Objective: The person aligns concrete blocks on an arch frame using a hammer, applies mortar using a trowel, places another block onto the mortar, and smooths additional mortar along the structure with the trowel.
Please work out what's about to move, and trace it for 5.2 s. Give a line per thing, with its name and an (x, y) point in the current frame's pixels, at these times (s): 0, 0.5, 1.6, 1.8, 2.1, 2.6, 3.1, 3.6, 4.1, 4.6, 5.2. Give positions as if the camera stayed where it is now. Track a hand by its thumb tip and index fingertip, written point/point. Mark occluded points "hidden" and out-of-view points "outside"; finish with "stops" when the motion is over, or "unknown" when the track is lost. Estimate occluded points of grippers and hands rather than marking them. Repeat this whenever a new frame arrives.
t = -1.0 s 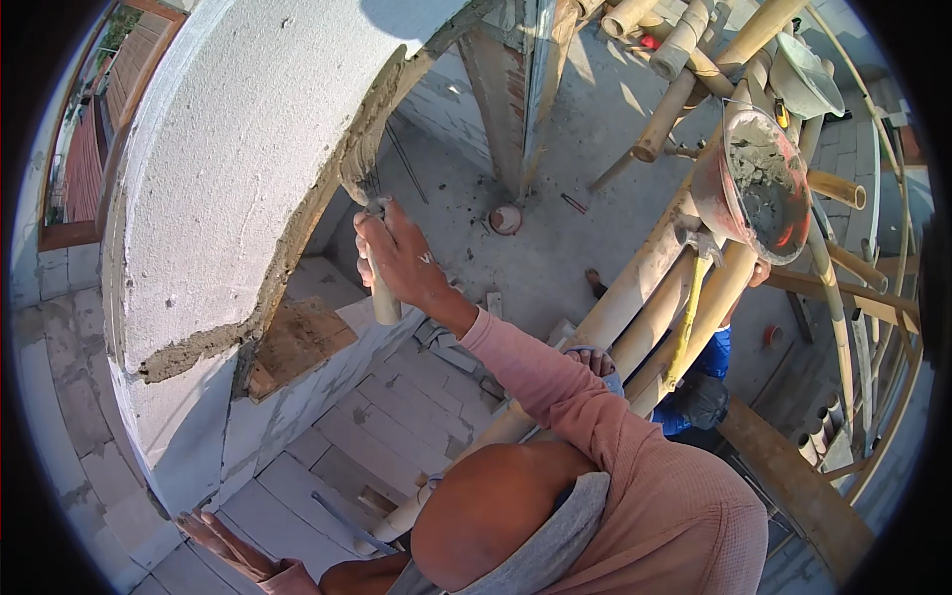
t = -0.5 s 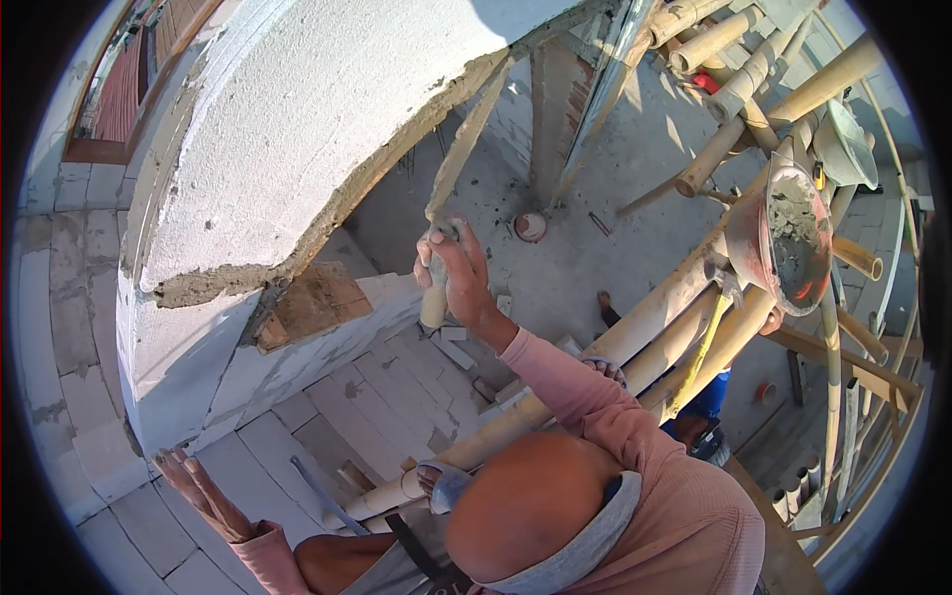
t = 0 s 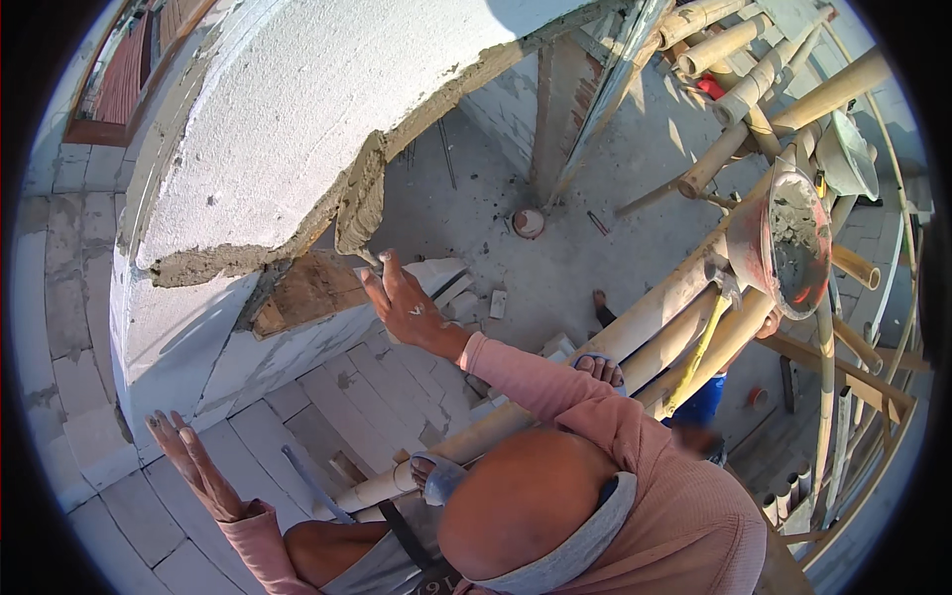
steel trowel with wooden handle: (354, 231) (357, 300) (607, 141) (643, 125) (572, 66) (506, 91) (567, 80) (493, 69) (545, 195) (588, 82) (508, 67)
left hand: (181, 433)/(153, 413) (197, 432)/(160, 407) (215, 444)/(176, 407) (223, 412)/(188, 382) (214, 410)/(184, 381) (217, 417)/(193, 402) (224, 419)/(196, 400) (231, 429)/(200, 415) (253, 416)/(224, 390) (259, 424)/(232, 393) (260, 418)/(234, 385)
right hand: (372, 296)/(377, 258) (402, 329)/(400, 301) (612, 177)/(601, 177) (648, 148)/(619, 166) (573, 82)/(553, 94) (518, 111)/(503, 132) (505, 86)/(521, 81) (449, 91)/(483, 80) (500, 203)/(512, 212) (572, 114)/(586, 109) (479, 114)/(504, 104)

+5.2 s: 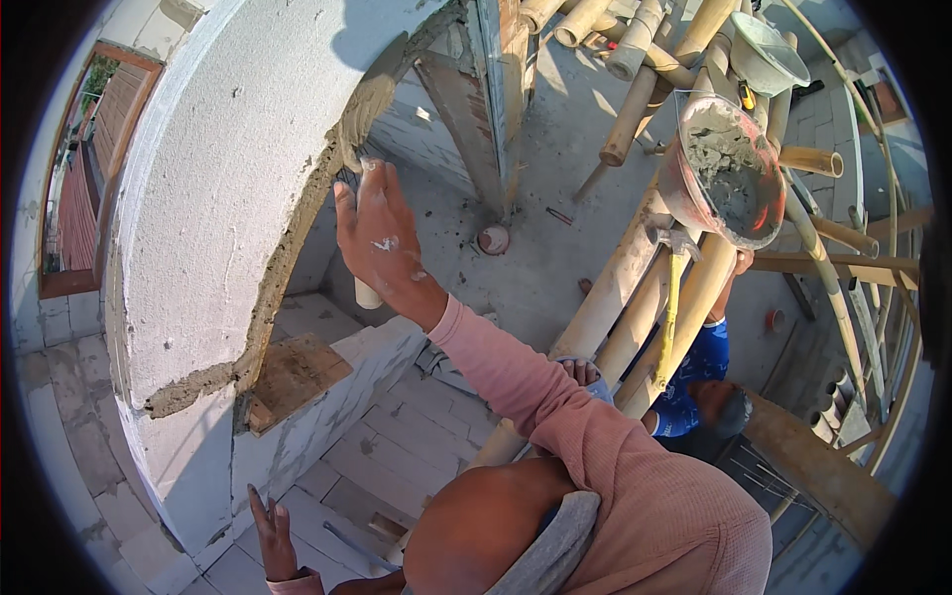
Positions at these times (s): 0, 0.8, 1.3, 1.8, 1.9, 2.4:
steel trowel with wooden handle: (354, 137) (396, 82) (393, 115) (291, 234) (330, 219) (264, 240)
right hand: (344, 192)/(366, 171) (367, 113)/(386, 117) (342, 197)/(360, 170) (295, 292)/(308, 254) (314, 260)/(325, 237) (270, 343)/(257, 292)

